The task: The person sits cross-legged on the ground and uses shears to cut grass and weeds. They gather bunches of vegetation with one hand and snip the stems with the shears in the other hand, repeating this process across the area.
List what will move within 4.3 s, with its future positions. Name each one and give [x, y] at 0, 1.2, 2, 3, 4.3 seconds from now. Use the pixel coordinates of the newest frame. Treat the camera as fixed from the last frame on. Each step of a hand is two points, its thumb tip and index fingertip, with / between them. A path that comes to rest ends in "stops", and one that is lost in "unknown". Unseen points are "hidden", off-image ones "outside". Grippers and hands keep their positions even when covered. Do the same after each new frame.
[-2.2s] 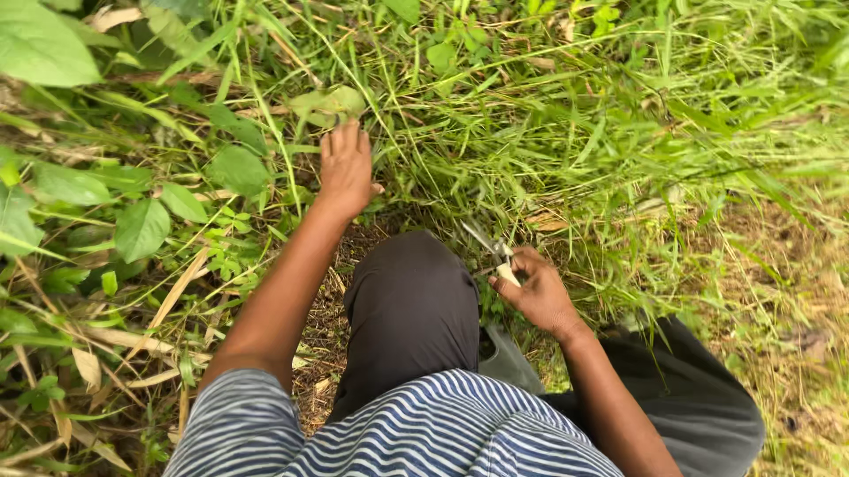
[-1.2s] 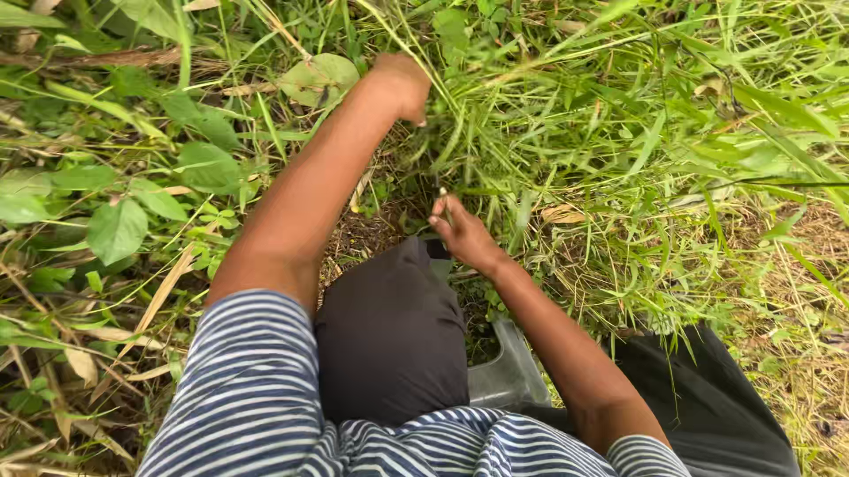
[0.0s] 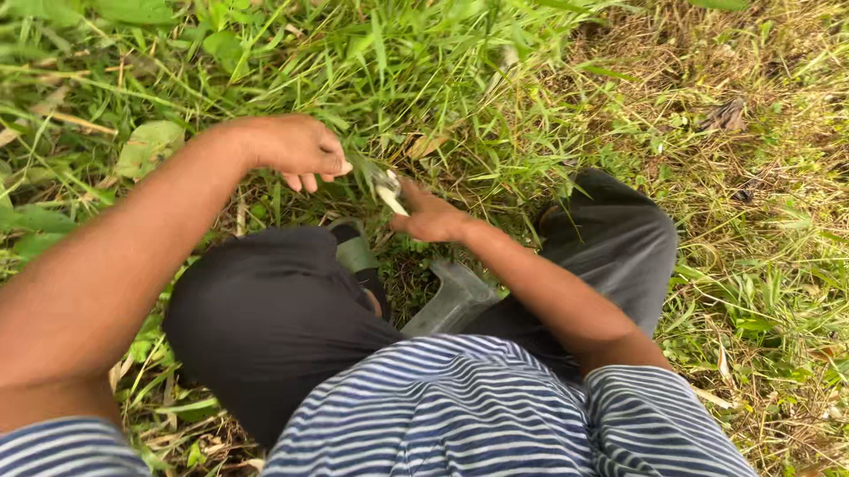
white-handled shears: [383, 187] [433, 171] [431, 210] [445, 243] [360, 197]
left hand: [341, 167]/[335, 172] [345, 163]/[343, 154] [340, 197]/[348, 202] [381, 207]/[367, 181] [351, 171]/[349, 163]
right hand: [391, 224]/[408, 173] [433, 191]/[451, 147] [438, 238]/[445, 228] [461, 266]/[462, 252] [364, 224]/[373, 210]

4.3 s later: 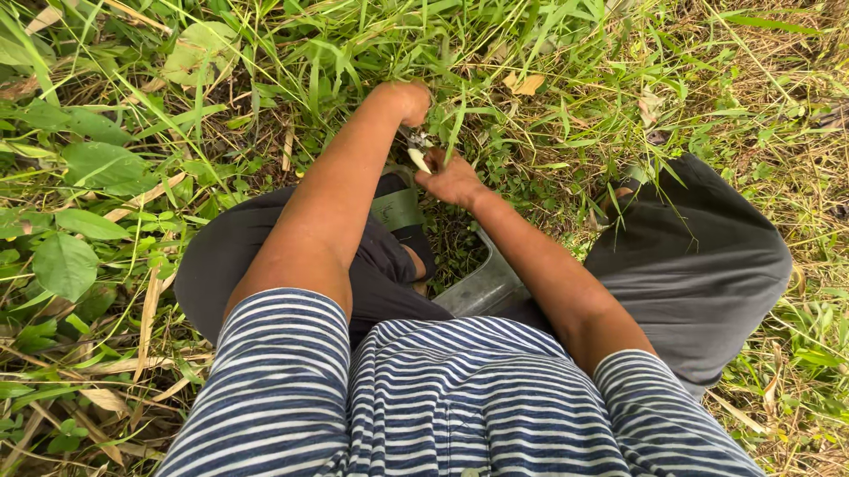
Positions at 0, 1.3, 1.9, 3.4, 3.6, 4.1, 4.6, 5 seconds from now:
white-handled shears: [417, 147] [410, 149] [394, 147] [417, 162] [413, 165] [342, 108] [347, 133] [300, 85]
bunch of long green grass: hidden hidden hidden [397, 50] [397, 50] [380, 43] [389, 43] [399, 32]
left hand: [408, 119]/[407, 110] [353, 114]/[351, 111] [379, 93]/[375, 96] [305, 138]/[304, 87] [325, 122]/[321, 89] [308, 72]/[320, 48] [329, 81]/[333, 73] [343, 68]/[339, 59]
right hand: [418, 177]/[428, 163] [426, 190]/[432, 173] [408, 179]/[409, 161] [423, 197]/[436, 188] [420, 200]/[433, 188] [356, 142]/[365, 128] [349, 147]/[359, 134] [331, 132]/[324, 112]

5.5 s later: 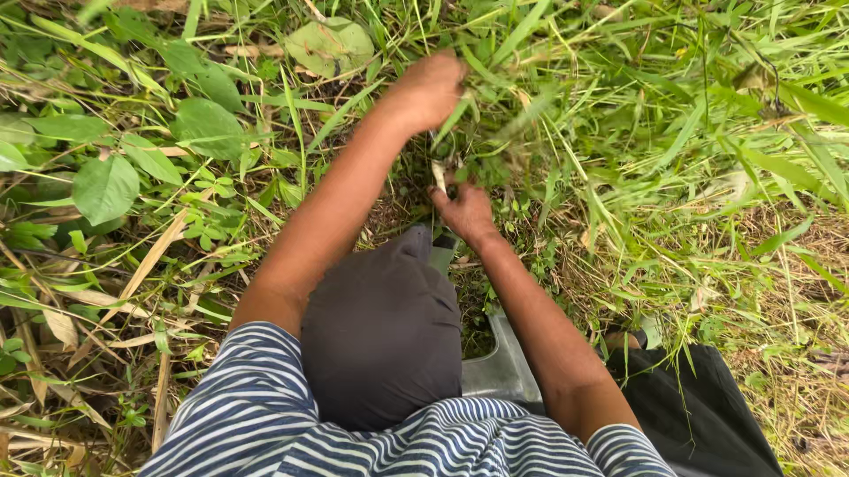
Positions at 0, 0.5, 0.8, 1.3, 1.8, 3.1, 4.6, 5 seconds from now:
white-handled shears: [440, 168] [434, 188] [430, 199] [448, 201] [436, 100] [423, 100] [441, 210] [453, 120]
bunch of long green grass: [517, 93] [534, 114] [528, 106] [537, 125] [538, 130] [532, 124] [543, 130] [545, 131]
left hand: [453, 101]/[457, 101] [472, 126]/[475, 122] [444, 110]/[465, 59] [457, 134]/[458, 113] [467, 144]/[469, 136] [463, 137]/[469, 132] [477, 164]/[480, 158] [486, 168]/[489, 153]
right hand: [435, 191]/[451, 180] [429, 185]/[435, 170] [437, 236]/[440, 223] [435, 203]/[448, 189] [424, 184]/[429, 166] [427, 165]/[425, 142] [436, 223]/[446, 212] [438, 173]/[450, 159]

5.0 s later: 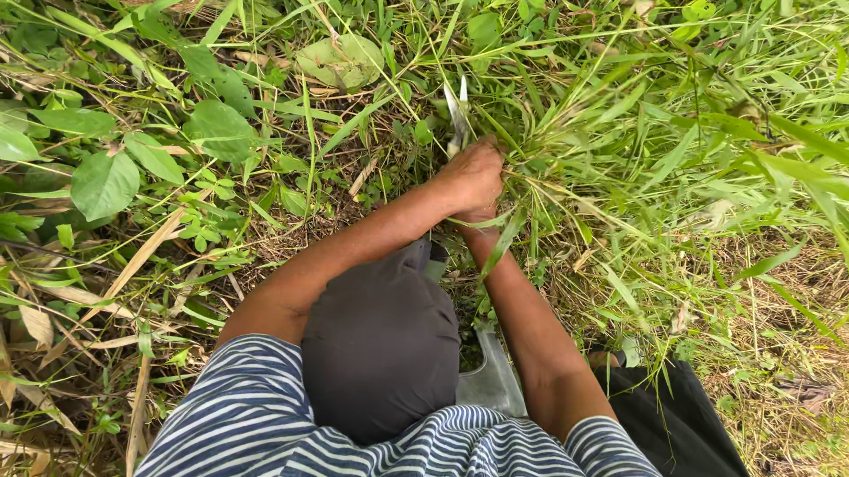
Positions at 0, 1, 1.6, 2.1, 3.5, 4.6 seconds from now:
white-handled shears: [459, 130] [422, 141] [493, 228] [498, 267] [468, 149] [484, 230]
bunch of long green grass: [550, 148] [572, 150] [545, 85] [533, 164] [512, 69] [510, 122]
left hand: [492, 181]/[495, 166] [518, 180]/[504, 170] [486, 106]/[496, 86] [445, 172]/[469, 154] [471, 106]/[456, 85] [420, 147]/[420, 111]
right hand: [441, 182]/[453, 168] [425, 193]/[433, 168] [487, 261]/[496, 244] [496, 297]/[506, 293] [467, 183]/[474, 160] [475, 257]/[490, 254]

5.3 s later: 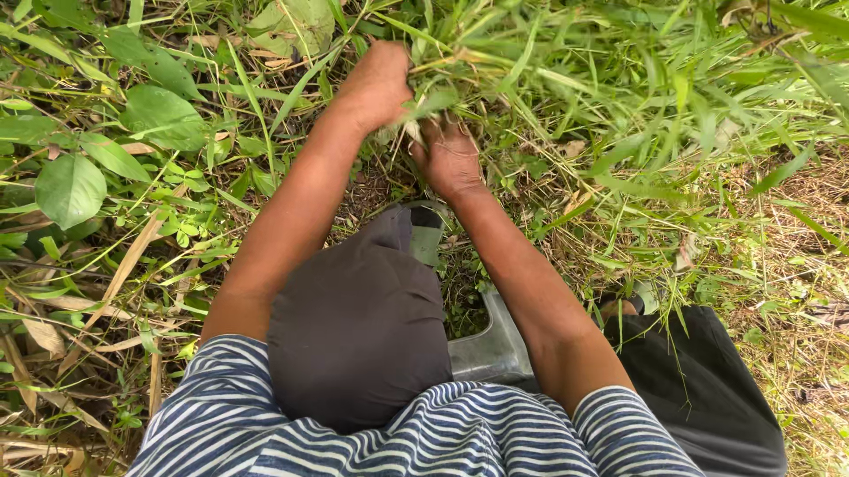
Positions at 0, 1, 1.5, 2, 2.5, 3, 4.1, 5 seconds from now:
white-handled shears: [414, 129] [389, 113] [417, 154] [386, 109] [413, 176] [384, 181] [418, 195] [382, 115]
bunch of long green grass: [464, 60] [420, 36] [321, 38] [307, 43] [257, 61] [273, 58] [337, 62] [305, 59]
left hand: [403, 91]/[406, 74] [393, 83]/[390, 56] [333, 80]/[325, 65] [339, 80]/[333, 61] [297, 83]/[299, 85] [308, 82]/[289, 80] [369, 100]/[367, 110] [335, 93]/[339, 102]
right hand: [414, 143]/[423, 113] [399, 142]/[404, 109] [414, 183]/[421, 182] [391, 104]/[389, 131] [410, 201]/[414, 196] [396, 209]/[400, 197] [424, 222]/[430, 210] [382, 125]/[386, 137]

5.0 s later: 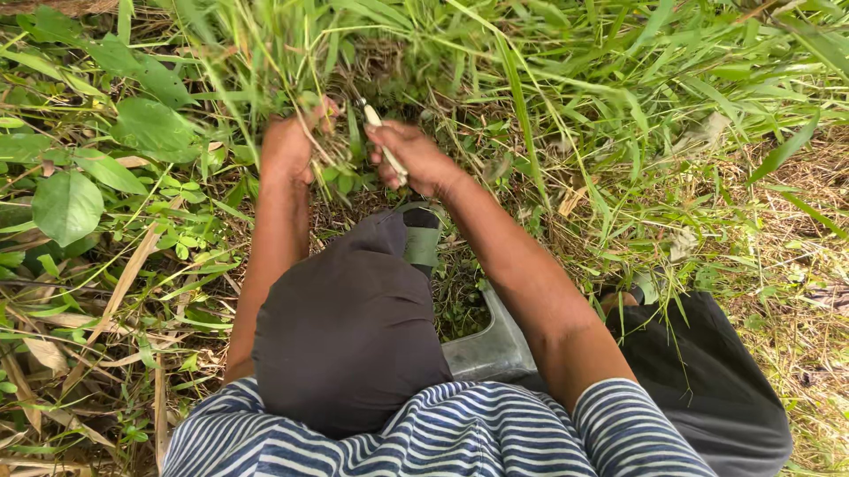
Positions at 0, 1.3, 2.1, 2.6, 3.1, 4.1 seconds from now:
white-handled shears: [371, 119] [413, 202] [378, 159] [357, 133] [377, 157] [416, 204]
bunch of long green grass: [292, 66] [475, 104] [470, 113] [474, 114] [475, 115] [488, 96]
left hand: [323, 99]/[328, 108] [410, 153]/[413, 136] [413, 155]/[416, 136] [413, 158]/[414, 146] [418, 164]/[422, 148] [422, 144]/[426, 120]
right hand: [371, 129]/[376, 141] [410, 212]/[417, 196] [398, 189]/[399, 172] [385, 185]/[383, 166] [405, 204]/[408, 192] [416, 237]/[424, 227]

